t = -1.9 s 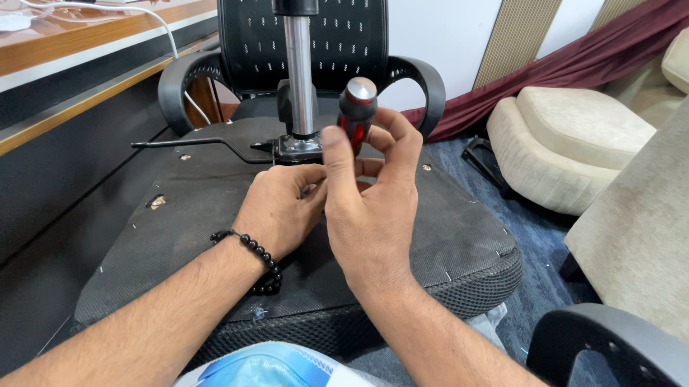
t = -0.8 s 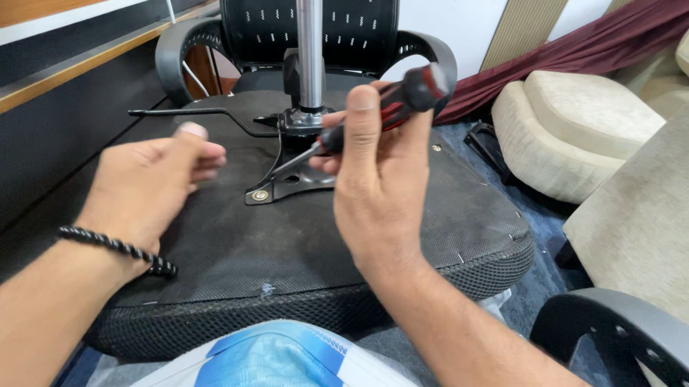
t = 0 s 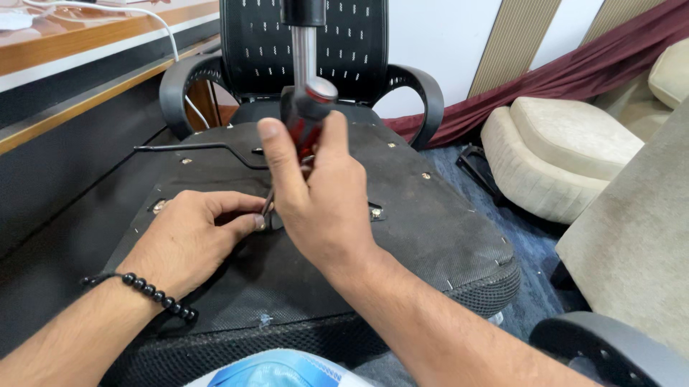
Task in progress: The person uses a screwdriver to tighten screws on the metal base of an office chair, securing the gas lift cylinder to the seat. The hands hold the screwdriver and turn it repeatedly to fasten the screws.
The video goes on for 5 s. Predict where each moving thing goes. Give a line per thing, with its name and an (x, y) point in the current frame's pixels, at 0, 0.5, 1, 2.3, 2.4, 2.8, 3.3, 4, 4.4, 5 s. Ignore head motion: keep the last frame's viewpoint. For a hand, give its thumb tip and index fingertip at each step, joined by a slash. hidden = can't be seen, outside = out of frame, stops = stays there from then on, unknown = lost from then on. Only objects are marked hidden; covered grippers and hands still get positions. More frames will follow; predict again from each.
red and black screwdriver: (304, 140) (276, 128) (325, 119) (476, 183) (478, 182) (457, 190) (402, 162) (366, 166) (394, 156) (370, 183)
black chair seat with metal base and gas lift: (307, 226) (307, 226) (307, 226) (344, 227) (349, 228) (354, 228) (355, 223) (337, 211) (328, 224) (322, 232)
brass screw: (262, 225) (278, 221) (293, 219) stops
left hand: (260, 223)/(265, 214) (266, 214)/(261, 207) (275, 219)/(273, 209) (311, 200)/(306, 197) (312, 200)/(308, 198) (313, 206)/(308, 200) (318, 207)/(311, 203) (304, 206)/(288, 211) (316, 212)/(291, 214) (314, 210)/(293, 208)
right hand: (268, 130)/(296, 143) (243, 130)/(269, 142) (303, 141)/(311, 157) (464, 197)/(481, 201) (465, 199)/(483, 202) (447, 205)/(465, 199) (389, 172)/(401, 183) (351, 173)/(360, 173) (356, 146)/(361, 154) (341, 171)/(351, 166)

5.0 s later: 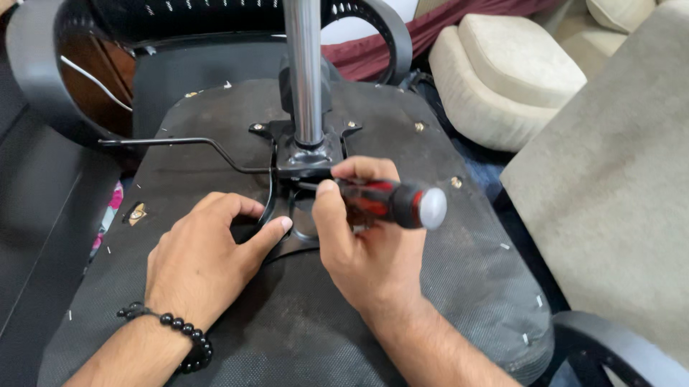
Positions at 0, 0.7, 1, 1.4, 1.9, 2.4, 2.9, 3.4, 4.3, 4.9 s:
red and black screwdriver: (371, 200) (375, 215) (347, 241) (340, 237) (333, 236) (261, 165) (206, 96) (188, 144) (180, 97) (209, 159)
brass screw: (265, 257) (265, 257) (265, 257) (265, 257) (239, 261) hidden hidden hidden hidden hidden
left hand: (287, 223)/(255, 217) (262, 220)/(244, 213) (241, 211)/(240, 213) (211, 243)/(222, 224) (236, 268)/(245, 234) (250, 243)/(239, 232) (246, 241)/(231, 248) (259, 234)/(238, 234) (238, 236)/(233, 243) (262, 240)/(249, 228)
right hand: (326, 186)/(340, 175) (346, 207)/(357, 183) (307, 245)/(313, 222) (275, 247)/(292, 232) (274, 241)/(288, 235) (224, 195)/(254, 185) (163, 77)/(184, 39) (156, 44)/(174, 145) (57, 3)/(122, 122) outside/(184, 109)

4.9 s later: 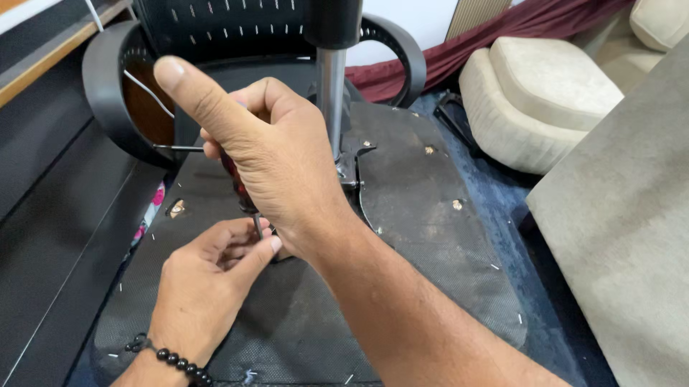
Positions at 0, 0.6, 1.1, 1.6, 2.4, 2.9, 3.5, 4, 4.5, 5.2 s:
red and black screwdriver: (235, 174) (229, 163) (225, 159) (243, 113) (231, 165) (258, 141) (285, 142) (236, 150) (240, 139) (278, 148)
brass screw: hidden (264, 253) (263, 248) (262, 244) (260, 238) hidden hidden hidden hidden hidden
left hand: (275, 240)/(265, 229) (265, 242)/(259, 235) (268, 232)/(254, 225) (257, 238)/(257, 238) (254, 227)/(252, 221) (268, 230)/(256, 232) (261, 240)/(263, 238) (266, 238)/(257, 246) (267, 239)/(261, 235) (271, 233)/(259, 234)
right hand: (168, 67)/(219, 135) (215, 38)/(197, 98) (202, 73)/(194, 100) (195, 60)/(202, 109) (242, 75)/(213, 164) (226, 118)/(236, 158) (249, 101)/(260, 129) (244, 104)/(232, 119) (254, 99)/(227, 133) (223, 110)/(273, 122)

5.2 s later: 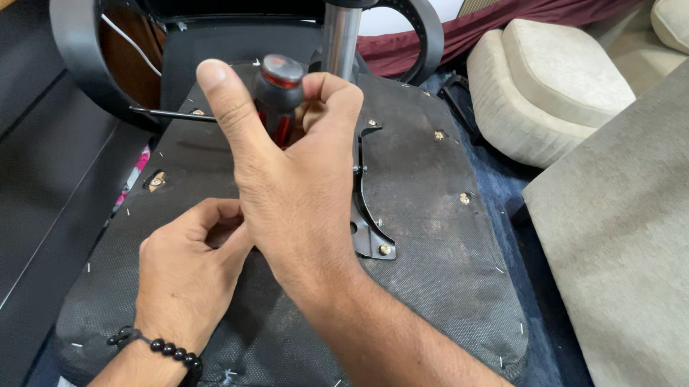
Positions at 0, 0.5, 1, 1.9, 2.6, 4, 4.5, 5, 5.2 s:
red and black screwdriver: (277, 124) (222, 85) (238, 105) (258, 107) (266, 136) (242, 78) (246, 95) (213, 78) (232, 134)
left hand: (262, 217)/(248, 216) (247, 222)/(244, 218) (250, 221)/(240, 222) (258, 225)/(242, 228) (263, 221)/(257, 220) (254, 223)/(247, 212) (266, 227)/(255, 218) (269, 224)/(262, 230) (268, 217)/(263, 211)
right hand: (209, 67)/(273, 90) (203, 62)/(222, 61) (198, 101)/(248, 62) (226, 91)/(239, 64) (293, 51)/(230, 108) (161, 27)/(198, 79) (189, 87)/(243, 79) (151, 88)/(178, 75) (179, 111)/(209, 89)

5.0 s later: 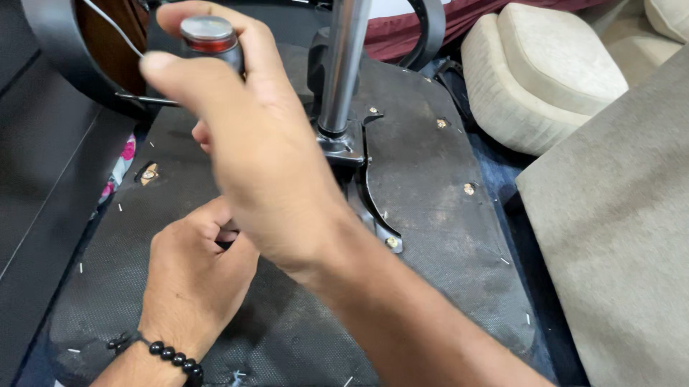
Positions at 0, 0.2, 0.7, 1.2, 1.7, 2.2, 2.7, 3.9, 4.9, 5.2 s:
red and black screwdriver: (213, 54) (234, 119) (239, 93) (261, 105) (220, 93) (254, 95) (278, 99) (291, 122) (275, 116) (276, 118)
left hand: (266, 215)/(258, 220) (266, 208)/(259, 201) (267, 212)/(256, 208) (269, 209)/(259, 210) (262, 209)/(247, 201) (260, 208)/(256, 195) (266, 208)/(250, 200) (175, 212)/(172, 206) (214, 224)/(180, 191) (222, 222)/(180, 181)
right hand: (144, 61)/(171, 49) (176, 90)/(206, 67) (187, 56)/(201, 87) (164, 66)/(220, 96) (167, 83)/(176, 73) (176, 74)/(216, 60) (193, 68)/(260, 81) (212, 82)/(249, 172) (187, 67)/(235, 156) (192, 64)/(237, 145)

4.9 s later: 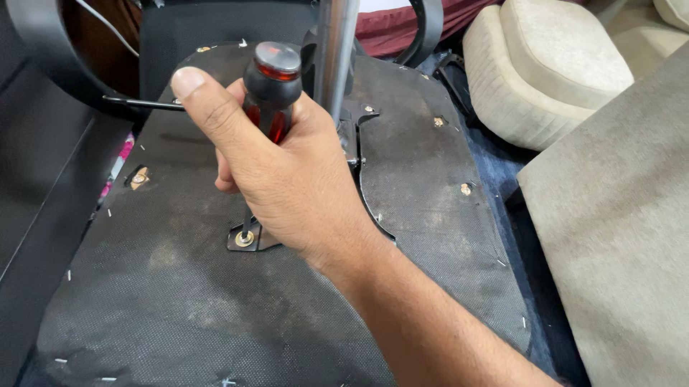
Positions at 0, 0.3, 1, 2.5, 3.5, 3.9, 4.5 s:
red and black screwdriver: (266, 120) (268, 121) (201, 119) (227, 98) (212, 105) (239, 65) (241, 142)
left hand: (209, 229)/(174, 196) (218, 227)/(175, 185) (258, 251)/(219, 214) (261, 221)/(245, 195) (271, 210)/(255, 185) (252, 207)/(242, 224) (263, 206)/(258, 211)
right hand: (170, 70)/(225, 163) (174, 67)/(228, 150) (218, 60)/(177, 63) (257, 30)/(236, 24) (229, 1)/(205, 55) outside/(184, 38) outside/(227, 131)

